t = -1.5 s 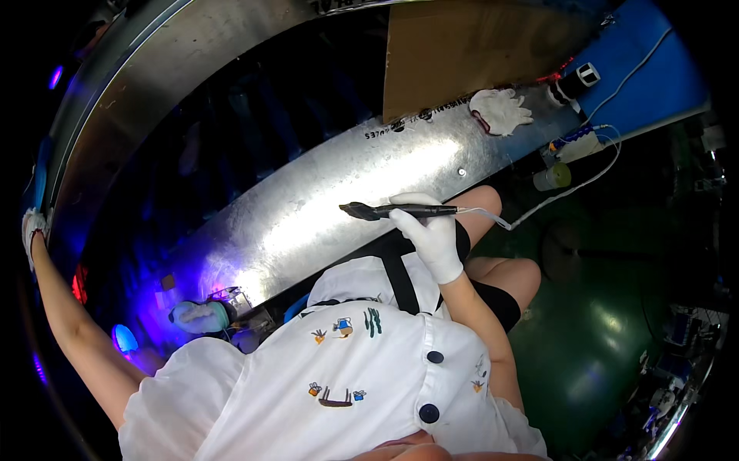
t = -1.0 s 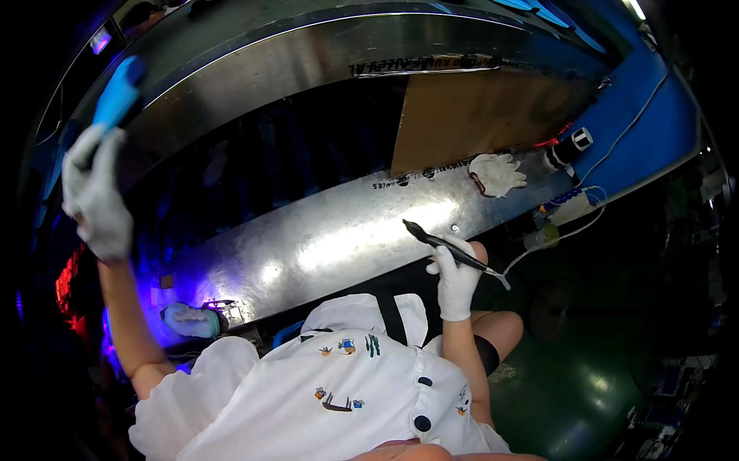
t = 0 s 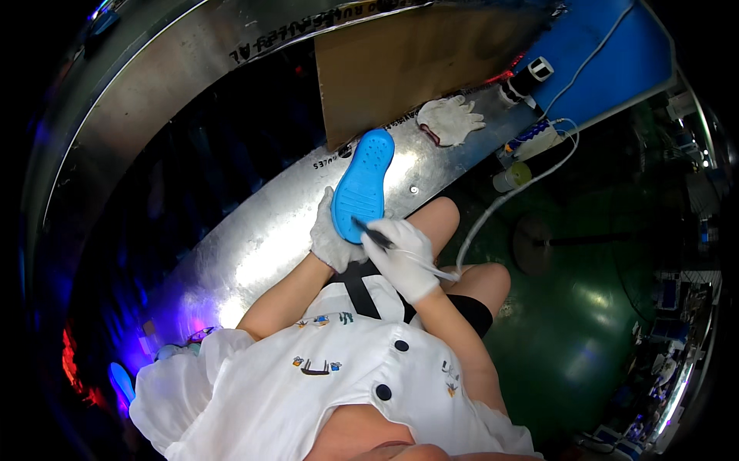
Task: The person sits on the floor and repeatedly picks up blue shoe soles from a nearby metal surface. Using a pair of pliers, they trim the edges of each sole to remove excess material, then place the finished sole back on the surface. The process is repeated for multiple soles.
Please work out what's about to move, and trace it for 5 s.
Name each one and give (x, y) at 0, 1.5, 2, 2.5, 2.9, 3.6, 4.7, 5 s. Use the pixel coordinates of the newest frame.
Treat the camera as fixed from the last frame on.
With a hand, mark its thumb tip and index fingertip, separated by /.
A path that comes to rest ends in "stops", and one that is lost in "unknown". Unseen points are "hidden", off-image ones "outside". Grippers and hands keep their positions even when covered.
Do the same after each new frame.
black brush with feed tube: (390, 245) (383, 250) (373, 280) (392, 270) (414, 248) (436, 259) (358, 216) (356, 224)
blue shoe sole: (363, 187) (356, 152) (382, 165) (409, 194) (401, 179) (389, 142) (68, 93) (68, 93)
left hand: (328, 190)/(373, 191) (304, 164)/(378, 161) (307, 148)/(377, 154) (373, 161)/(387, 176) (369, 140)/(382, 160) (317, 120)/(385, 153) unknown
right hand: (366, 236)/(372, 228) (354, 248)/(366, 232) (366, 273)/(362, 263) (388, 271)/(376, 260) (410, 254)/(398, 238) (409, 260)/(411, 248) (354, 221)/(354, 210) (354, 228)/(352, 218)

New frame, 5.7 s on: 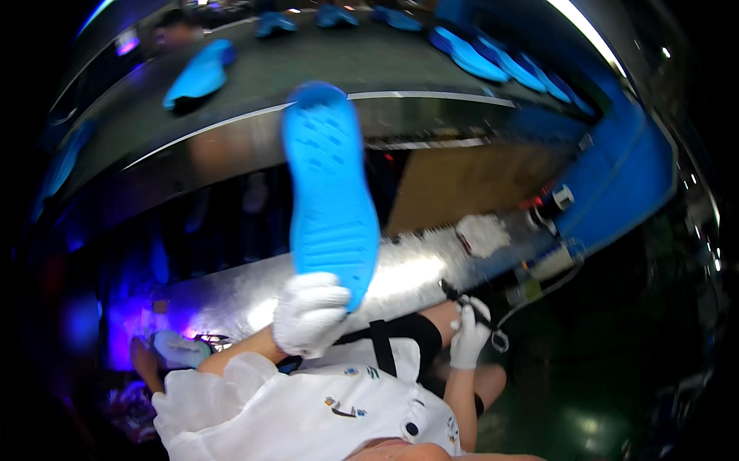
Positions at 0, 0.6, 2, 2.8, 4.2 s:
black brush with feed tube: (469, 305) (421, 273) (405, 326) (390, 336) (434, 320)
blue shoe sole: (330, 198) (402, 270) (410, 252) (433, 289) (434, 264)
left hand: (342, 315)/(338, 314) (380, 268)/(402, 293) (380, 241)/(427, 258) (415, 248)/(427, 269) (417, 225)/(421, 245)
right hand: (467, 306)/(470, 298) (412, 270)/(417, 268) (390, 315)/(397, 308) (390, 341)/(386, 326) (422, 322)/(419, 308)

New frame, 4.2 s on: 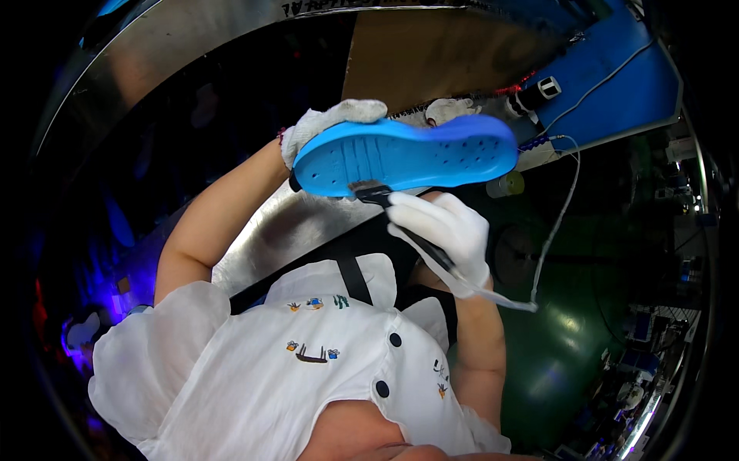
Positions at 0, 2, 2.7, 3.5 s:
black brush with feed tube: (413, 230) (415, 203) (435, 171) (451, 191)
blue shoe sole: hidden hidden (385, 163) (408, 170)
right hand: (397, 233)/(393, 218) (400, 203)/(403, 189) (433, 167)/(434, 170) (433, 178)/(441, 171)

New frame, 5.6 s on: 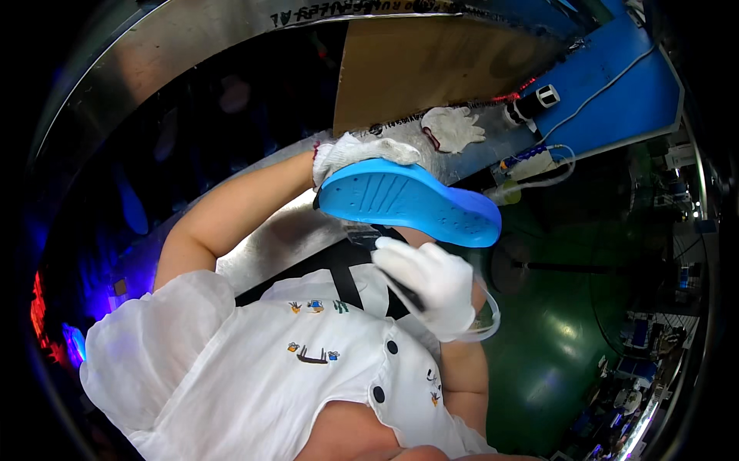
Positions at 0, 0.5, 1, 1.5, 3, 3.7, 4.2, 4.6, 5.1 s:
black brush with feed tube: (395, 277) (406, 269) (432, 258) (435, 242) (361, 220) (457, 222) (401, 195) (384, 233) (426, 223)
blue shoe sole: (408, 203) (402, 184) (404, 158) (251, 114) hidden hidden hidden hidden hidden
blue shoe sole: hidden hidden hidden hidden hidden (350, 140) (369, 175) (396, 177) (382, 161)
left hand: (405, 153)/(407, 159) (381, 129)/(396, 133) (372, 112)/(402, 161) (136, 116)/(268, 87) unknown
right hand: (394, 268)/(389, 250) (411, 267)/(407, 249) (424, 251)/(432, 232) (443, 260)/(451, 234) (354, 225)/(356, 209) (460, 221)/(461, 215) (382, 180)/(389, 178) (373, 224)/(381, 213) (411, 218)/(421, 212)

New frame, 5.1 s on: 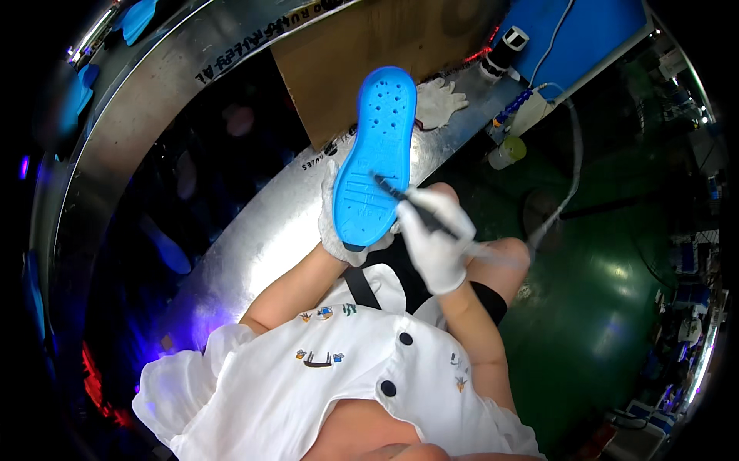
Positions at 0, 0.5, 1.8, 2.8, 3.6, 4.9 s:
black brush with feed tube: (418, 210) (406, 211) (445, 240) (455, 212) (401, 221) (429, 177)
blue shoe sole: (374, 159) (370, 143) (406, 167) (355, 139) (107, 55) (107, 55)
left hand: (324, 165)/(392, 165) (310, 147)/(380, 145) (365, 138)/(381, 135) (319, 179)/(378, 156) unknown
right hand: (401, 209)/(409, 201) (386, 212)/(392, 208) (446, 245)/(430, 228) (440, 205)/(447, 194) (389, 226)/(394, 206) (421, 177)/(426, 173)

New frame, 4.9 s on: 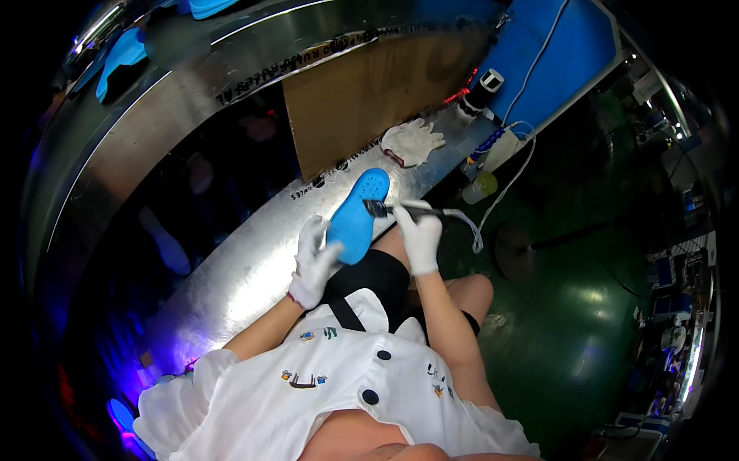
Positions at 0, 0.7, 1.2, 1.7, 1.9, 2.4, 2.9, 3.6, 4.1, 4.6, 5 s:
black brush with feed tube: (404, 210) (358, 252) (387, 238) (385, 240) (350, 289) (367, 287) (378, 275) (399, 274) (375, 261) (377, 254) (335, 264)
blue shoe sole: (356, 217) (370, 205) (355, 197) (352, 191) (369, 209) (376, 231) (368, 214) (249, 193) (49, 142) stops
left hand: (338, 245)/(328, 227) (326, 214)/(372, 221) (306, 205)/(360, 201) (295, 182)/(364, 182) (323, 176)/(364, 193) (359, 185)/(365, 192) (350, 166)/(363, 173) (178, 170)/(234, 161) (155, 117)/(140, 68) unknown
right hand: (397, 210)/(402, 207) (346, 244)/(348, 235) (375, 232)/(377, 226) (365, 242)/(372, 231) (352, 294)/(343, 282) (367, 286)/(358, 276) (380, 281)/(369, 266) (383, 283)/(386, 263) (366, 273)/(369, 254) (369, 260)/(372, 245) (328, 273)/(329, 256)

